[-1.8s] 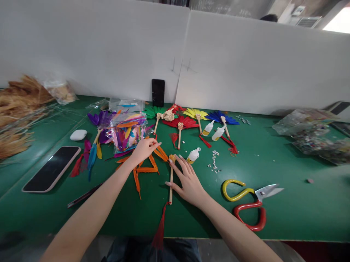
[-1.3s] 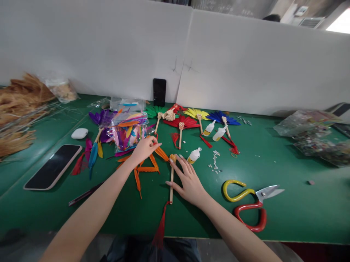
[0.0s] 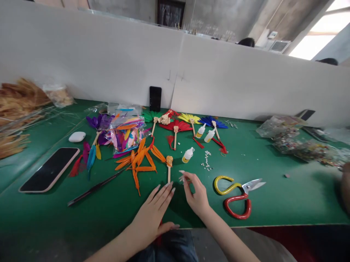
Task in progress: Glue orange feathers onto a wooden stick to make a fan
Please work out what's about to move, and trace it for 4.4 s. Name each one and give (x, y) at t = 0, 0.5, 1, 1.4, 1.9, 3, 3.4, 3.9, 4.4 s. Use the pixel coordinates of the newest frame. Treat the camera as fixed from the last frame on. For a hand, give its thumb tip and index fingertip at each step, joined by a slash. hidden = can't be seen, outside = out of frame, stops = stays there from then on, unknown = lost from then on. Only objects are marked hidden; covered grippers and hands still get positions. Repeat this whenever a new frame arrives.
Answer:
wooden stick with red tassel: (169, 179) (171, 193) stops
orange feather: (150, 161) (150, 161) (150, 160) (140, 156) (137, 149) (162, 159) (163, 154) (164, 157) (166, 158)
left hand: (176, 225)/(178, 190) (160, 204)/(163, 183) (143, 159)/(150, 155) (141, 158)/(143, 159) (138, 146)/(142, 150) (158, 146)/(162, 147) (167, 151)/(162, 156) (168, 154)/(159, 160) (169, 156)/(160, 161)
right hand: (187, 181)/(181, 173) (183, 188)/(182, 190) (166, 155)/(166, 158) (167, 159)/(166, 162) (162, 163)/(163, 158) (163, 168)/(165, 174) (168, 162)/(168, 170) (181, 171)/(180, 162) (168, 191)/(173, 166)

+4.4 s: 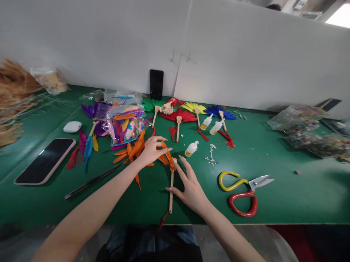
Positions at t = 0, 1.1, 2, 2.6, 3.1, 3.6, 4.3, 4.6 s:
left hand: (171, 149)/(161, 155) (165, 146)/(162, 147) (165, 144)/(162, 145) (160, 140)/(156, 145) (160, 144)/(156, 149) (158, 140)/(155, 146) (156, 138)/(156, 145) (156, 139)/(155, 145)

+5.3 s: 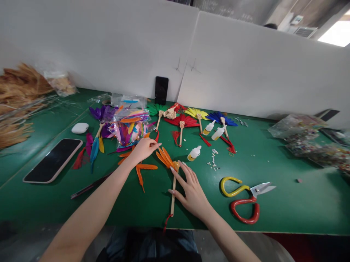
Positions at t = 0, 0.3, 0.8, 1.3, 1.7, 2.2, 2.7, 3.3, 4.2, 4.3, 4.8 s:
orange feather: hidden (138, 153) (136, 152) (139, 138) (139, 135) (131, 131) (122, 128) (111, 126) (155, 151) (161, 153) (162, 149)
left hand: (162, 144)/(160, 150) (149, 135)/(148, 138) (143, 155)/(137, 153) (142, 143)/(132, 146) (141, 131)/(137, 139) (131, 125)/(128, 135) (120, 122)/(118, 133) (106, 118)/(105, 132) (160, 151)/(159, 153) (167, 160)/(162, 164) (175, 157)/(169, 163)
right hand: (171, 190)/(172, 169) (178, 184)/(182, 167) (181, 159)/(181, 160) (175, 157)/(175, 159) (184, 149)/(178, 158) (179, 155)/(174, 155) (169, 152)/(166, 147) (145, 138)/(145, 142) (170, 152)/(167, 159) (168, 154)/(168, 162) (165, 168)/(169, 170)

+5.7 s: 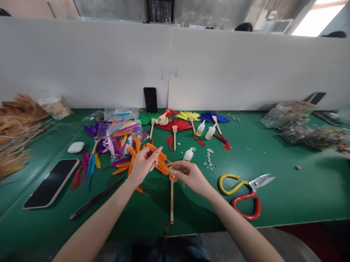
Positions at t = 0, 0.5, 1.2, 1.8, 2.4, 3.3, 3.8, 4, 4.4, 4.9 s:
orange feather: (156, 151) (153, 154) (166, 170) (167, 169) stops
left hand: (161, 149)/(154, 159) (158, 152)/(152, 161) (166, 169)/(169, 172) (165, 169)/(167, 174) (165, 170)/(166, 178) (166, 166)/(165, 176) (167, 166)/(164, 175) (167, 166)/(165, 176) (166, 167)/(165, 176) (168, 164)/(166, 172)
right hand: (170, 172)/(168, 167) (168, 165)/(164, 165) (170, 167)/(169, 173) stops

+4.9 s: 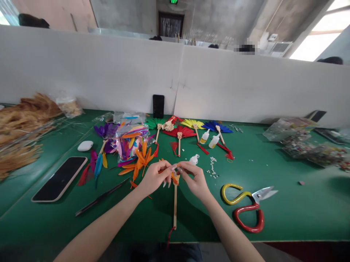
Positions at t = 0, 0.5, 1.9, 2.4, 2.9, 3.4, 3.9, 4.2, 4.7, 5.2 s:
orange feather: (173, 170) (172, 180) (170, 177) (171, 173) (173, 165) (182, 145) (186, 141) (188, 139) (185, 143) (183, 144)
left hand: (176, 167)/(173, 175) (176, 178)/(175, 185) (172, 175)/(170, 183) (168, 173)/(171, 180) (166, 162)/(171, 177) (171, 144)/(177, 162) (179, 148)/(184, 156) (178, 147)/(185, 153) (179, 148)/(183, 154) (175, 147)/(176, 158)
right hand: (178, 170)/(172, 170) (182, 177)/(177, 174) (180, 173)/(174, 172) (184, 173)/(176, 171) (195, 161)/(186, 155) (196, 147)/(187, 138) (197, 143)/(188, 136) (199, 141)/(189, 132) (195, 144)/(184, 136) (195, 147)/(183, 140)

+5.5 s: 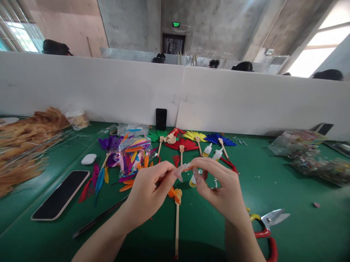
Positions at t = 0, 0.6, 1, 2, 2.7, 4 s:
orange feather: (184, 169) (186, 166) (186, 164) (183, 162) (185, 160) (189, 171)
left hand: (178, 171)/(179, 183) (178, 165)/(176, 181) (178, 164)/(175, 179) (181, 160)/(181, 181) (183, 162)/(178, 180) (187, 171)/(184, 179)
right hand: (195, 174)/(187, 169) (191, 172)/(180, 164) (188, 172)/(180, 165) (190, 168)/(179, 162) (188, 166)/(182, 165) outside/(248, 251)

